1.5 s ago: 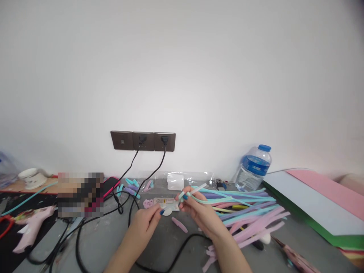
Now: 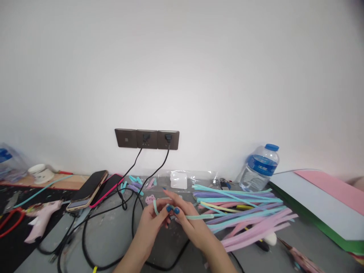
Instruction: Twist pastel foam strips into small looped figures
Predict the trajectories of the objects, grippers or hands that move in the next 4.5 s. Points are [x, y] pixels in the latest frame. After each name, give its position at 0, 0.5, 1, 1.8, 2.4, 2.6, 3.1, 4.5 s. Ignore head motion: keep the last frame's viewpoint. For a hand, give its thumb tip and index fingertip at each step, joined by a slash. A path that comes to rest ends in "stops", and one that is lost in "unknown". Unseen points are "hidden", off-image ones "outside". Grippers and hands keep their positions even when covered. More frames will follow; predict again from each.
mint green fuzzy strip: [188, 217] [169, 202] [171, 209] [167, 210] [161, 207] [161, 210] [162, 203] [165, 200]
translucent white stick: [161, 209] [160, 223] stops
left hand: [170, 205]/[172, 203] [160, 198]/[161, 192] [164, 205]/[168, 199] [166, 212]/[172, 205] [167, 208]/[164, 199] [169, 211]/[168, 197] [163, 204]/[161, 192] [160, 203]/[161, 195]
right hand: [175, 207]/[166, 192] [184, 200]/[183, 203] [178, 197]/[178, 199] [173, 208]/[171, 211] [173, 206]/[172, 209] [172, 205]/[170, 209] [173, 201]/[173, 204] [173, 200]/[173, 202]

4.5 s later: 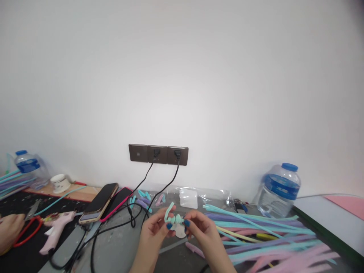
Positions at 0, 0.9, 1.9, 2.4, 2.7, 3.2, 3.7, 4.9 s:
mint green fuzzy strip: [176, 219] [176, 219] [177, 224] [179, 217] [179, 260] [179, 260] [179, 260] [181, 231]
left hand: [171, 221]/[172, 213] [168, 216]/[168, 211] [172, 221]/[171, 216] [170, 217]/[170, 219] [177, 223]/[176, 224] [168, 214]/[170, 215] [160, 209]/[163, 211] [183, 229]/[182, 227]
right hand: [185, 219]/[184, 222] [183, 223]/[183, 224] [181, 227]/[183, 228] [187, 220]/[183, 215] [182, 220]/[180, 222] [185, 233]/[182, 231] [186, 247]/[182, 242] [186, 222]/[187, 215]

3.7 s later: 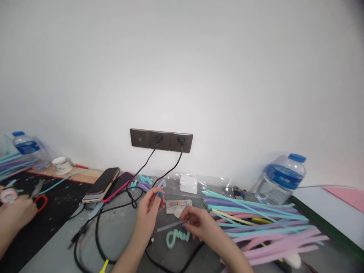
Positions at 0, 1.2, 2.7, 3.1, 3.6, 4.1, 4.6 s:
mint green fuzzy strip: [177, 237] [181, 213] [179, 205] [184, 205] [184, 210] [184, 206] [183, 203]
left hand: [161, 193]/[164, 195] [183, 212]/[182, 210] [175, 204]/[172, 204] [179, 210]/[178, 209] [176, 210]/[180, 212] [173, 206]/[176, 209] [171, 203]/[174, 207]
right hand: [185, 227]/[181, 223] [187, 206]/[187, 200] [186, 208]/[186, 211] [191, 201]/[191, 202] [183, 213]/[181, 208] [186, 212]/[185, 209] [188, 203]/[189, 202]

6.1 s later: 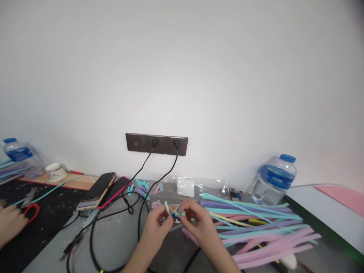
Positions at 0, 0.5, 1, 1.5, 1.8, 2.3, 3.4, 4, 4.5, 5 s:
mint green fuzzy strip: [176, 214] [172, 212] [175, 212] [174, 215] [175, 215] [174, 214] [183, 212] [180, 211] [178, 215] [177, 216]
left hand: [178, 215]/[176, 218] [172, 207]/[172, 211] [175, 210]/[174, 210] [177, 212]/[174, 220] [177, 211]/[175, 219] [177, 211]/[174, 219] [178, 221]/[177, 221] [179, 213]/[174, 223] [179, 216]/[175, 224] [180, 215]/[180, 222]
right hand: [180, 216]/[179, 215] [176, 216]/[179, 216] [180, 214]/[179, 213] [179, 216]/[180, 217] [179, 216]/[181, 215] [178, 213]/[179, 215] [181, 210]/[183, 209] [181, 213]/[181, 207] [179, 213]/[178, 210] [179, 212]/[180, 214]

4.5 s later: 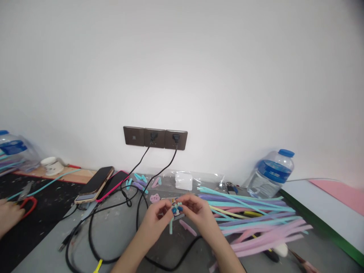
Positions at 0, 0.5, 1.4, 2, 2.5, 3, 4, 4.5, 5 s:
left hand: [177, 209]/[172, 216] [178, 208]/[178, 214] [176, 210]/[171, 221] [174, 210]/[177, 219] [172, 208]/[176, 214] [169, 205]/[170, 211] [174, 205]/[172, 207] [175, 207]/[174, 207] [173, 207]/[173, 207]
right hand: [177, 206]/[176, 203] [177, 205]/[178, 206] [175, 213]/[174, 208] [177, 203]/[181, 207] [176, 202]/[178, 204] [173, 203]/[176, 209] [178, 200]/[180, 205] [179, 201]/[176, 202] [176, 206]/[178, 210]

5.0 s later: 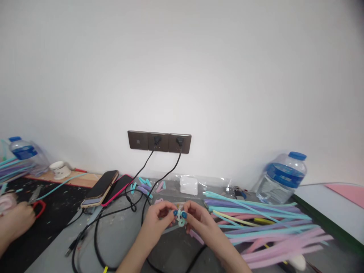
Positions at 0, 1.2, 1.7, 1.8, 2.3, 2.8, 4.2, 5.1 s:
left hand: [178, 214]/[178, 213] [173, 218]/[178, 220] [171, 215]/[175, 218] [172, 214]/[175, 218] [174, 217]/[180, 219] [174, 213]/[177, 213] [171, 214]/[176, 213] [176, 213]/[177, 210]
right hand: [182, 213]/[184, 217] [182, 210]/[185, 217] [184, 205]/[183, 213] [182, 208]/[184, 214] [181, 211]/[187, 219] [179, 209]/[180, 212] [178, 220]/[179, 219] [178, 212]/[180, 214]

